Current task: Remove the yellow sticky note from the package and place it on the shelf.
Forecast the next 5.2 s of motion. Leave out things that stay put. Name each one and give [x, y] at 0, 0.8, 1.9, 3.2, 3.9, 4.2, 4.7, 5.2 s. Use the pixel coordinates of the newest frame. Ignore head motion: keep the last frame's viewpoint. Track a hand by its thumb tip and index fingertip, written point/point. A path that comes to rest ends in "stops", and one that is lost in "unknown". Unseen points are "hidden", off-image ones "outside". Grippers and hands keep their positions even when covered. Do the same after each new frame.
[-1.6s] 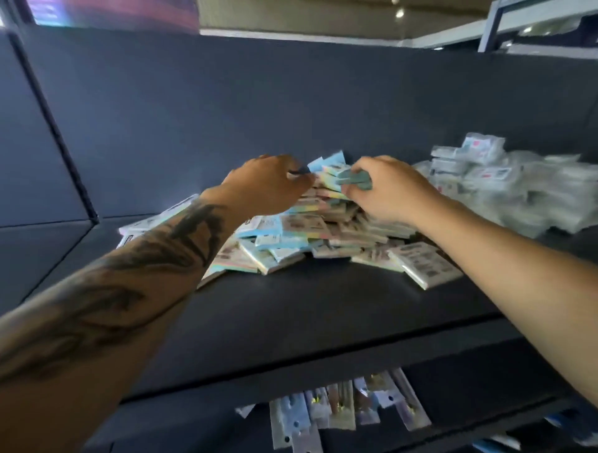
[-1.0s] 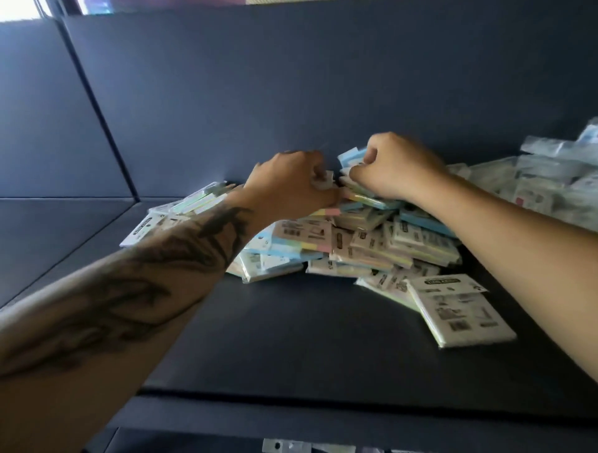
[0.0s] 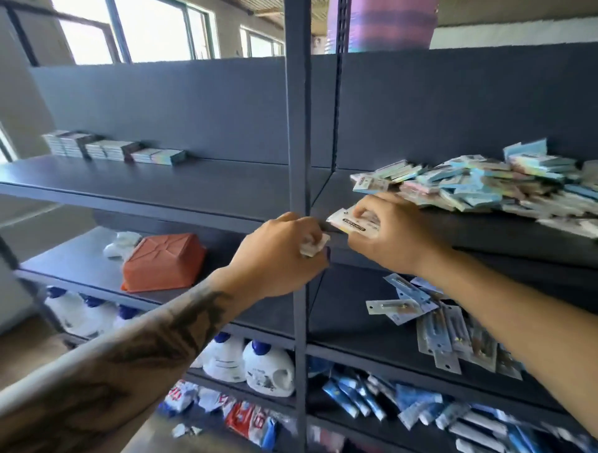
yellow sticky note pack: [314, 245] outside [148, 172] [152, 150] [148, 159] [140, 159] [105, 151] [100, 142]
rainbow-striped sticky note pack: [353, 222] [40, 193] [169, 173] [165, 168] stops
left hand: [326, 253]/[324, 240] outside [147, 178]/[154, 171] [139, 149]/[151, 157] [141, 149]/[151, 159] [135, 156]/[141, 163] [78, 157]/[99, 163] [61, 161]/[83, 159]
right hand: [350, 236]/[354, 221] [35, 205]/[41, 190] [163, 179]/[167, 174] [154, 155]/[153, 149] [137, 168]/[148, 152] [127, 169]/[144, 158] [93, 156]/[106, 145] [89, 146]/[104, 139]

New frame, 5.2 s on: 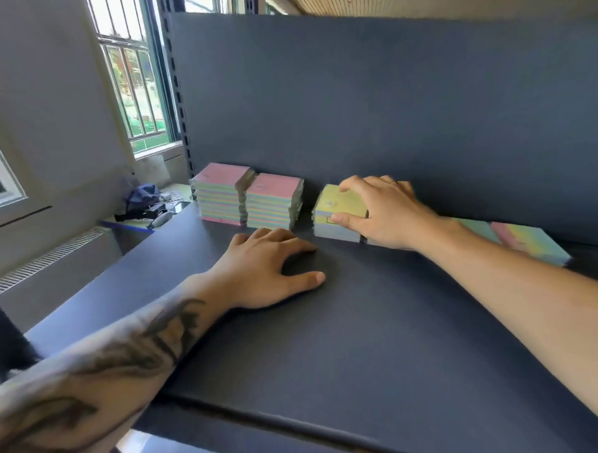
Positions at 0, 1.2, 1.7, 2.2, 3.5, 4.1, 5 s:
rainbow-striped sticky note pack: outside outside outside outside outside outside [513, 238]
left hand: [324, 273]/[316, 245] [425, 294]/[400, 271] outside outside outside [509, 292]/[461, 277] [482, 292]/[453, 270]
right hand: [333, 215]/[343, 192] [449, 269]/[438, 239] outside outside outside [532, 263]/[520, 235] [478, 243]/[461, 218]

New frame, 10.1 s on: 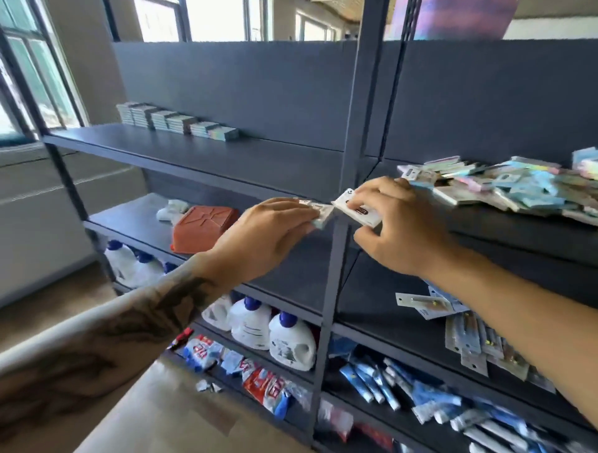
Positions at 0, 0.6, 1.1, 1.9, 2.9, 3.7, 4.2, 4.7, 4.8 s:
yellow sticky note pack: [358, 208] [126, 183] [138, 139] [196, 143] [195, 128] [176, 115] stops
rainbow-striped sticky note pack: [318, 213] [90, 212] [90, 151] [175, 143] stops
left hand: [309, 226]/[314, 215] [73, 222]/[83, 211] [83, 150]/[90, 151] [169, 142]/[177, 142] [191, 126]/[190, 134] [156, 117]/[166, 126] [148, 132]/[158, 133] stops
right hand: [366, 228]/[354, 208] [135, 196]/[127, 185] [142, 147]/[136, 140] [199, 153]/[194, 145] [196, 121]/[212, 123] [169, 122]/[179, 113] [169, 120]/[181, 116] stops

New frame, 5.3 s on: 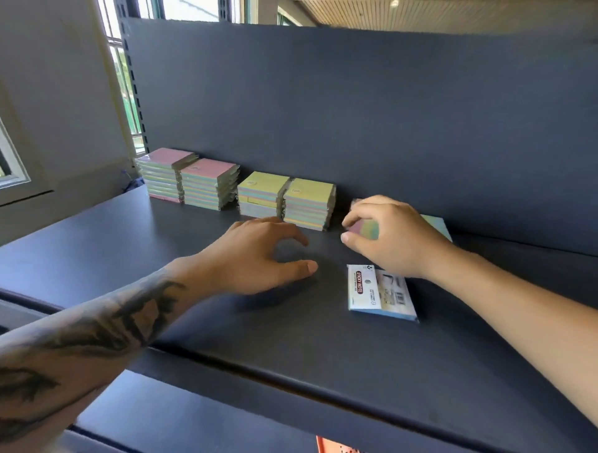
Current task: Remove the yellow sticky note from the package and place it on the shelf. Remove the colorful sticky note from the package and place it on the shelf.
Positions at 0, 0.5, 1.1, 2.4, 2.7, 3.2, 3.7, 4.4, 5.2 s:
rainbow-striped sticky note pack: [380, 292] [381, 282] [402, 241] [432, 228] [425, 224] [425, 223] stops
left hand: [319, 263]/[309, 245] [374, 305]/[383, 258] [393, 257]/[384, 249] [392, 288]/[377, 253] [390, 287]/[377, 254] [390, 288]/[376, 255] [450, 335]/[402, 286] unknown
right hand: [341, 236]/[343, 229] [410, 273]/[409, 268] [411, 255]/[408, 247] [419, 251]/[431, 226] [414, 239]/[421, 225] [413, 251]/[418, 219] [485, 327]/[486, 282] unknown

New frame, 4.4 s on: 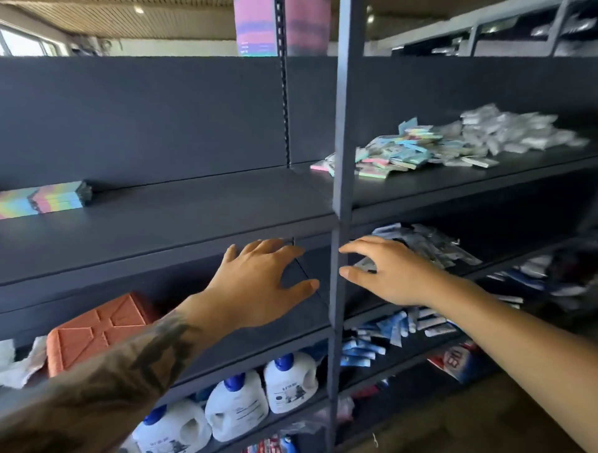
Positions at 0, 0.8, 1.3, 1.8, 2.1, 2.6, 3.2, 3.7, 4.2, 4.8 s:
sticky note pack with pale edge: hidden hidden hidden [390, 162] [386, 158] [409, 172] [313, 252] [102, 336] outside [74, 223]
sticky note pack with blue edge: hidden hidden hidden [419, 141] [424, 140] [418, 159] [339, 220] [165, 268] [50, 227] [120, 206]
left hand: [319, 279]/[304, 243] [441, 172]/[422, 165] [407, 154]/[383, 146] [399, 160]/[388, 162] [395, 160]/[386, 158] [410, 177]/[404, 175] [320, 269]/[309, 270] [112, 357]/[91, 359] outside [76, 231]/[67, 229]
right hand: [340, 269]/[338, 246] [453, 177]/[448, 170] [424, 148]/[419, 134] [415, 142]/[423, 142] [422, 143]/[426, 143] [422, 167]/[419, 163] [351, 232]/[343, 226] [174, 282]/[175, 271] [53, 240]/[61, 231] [121, 214]/[122, 208]

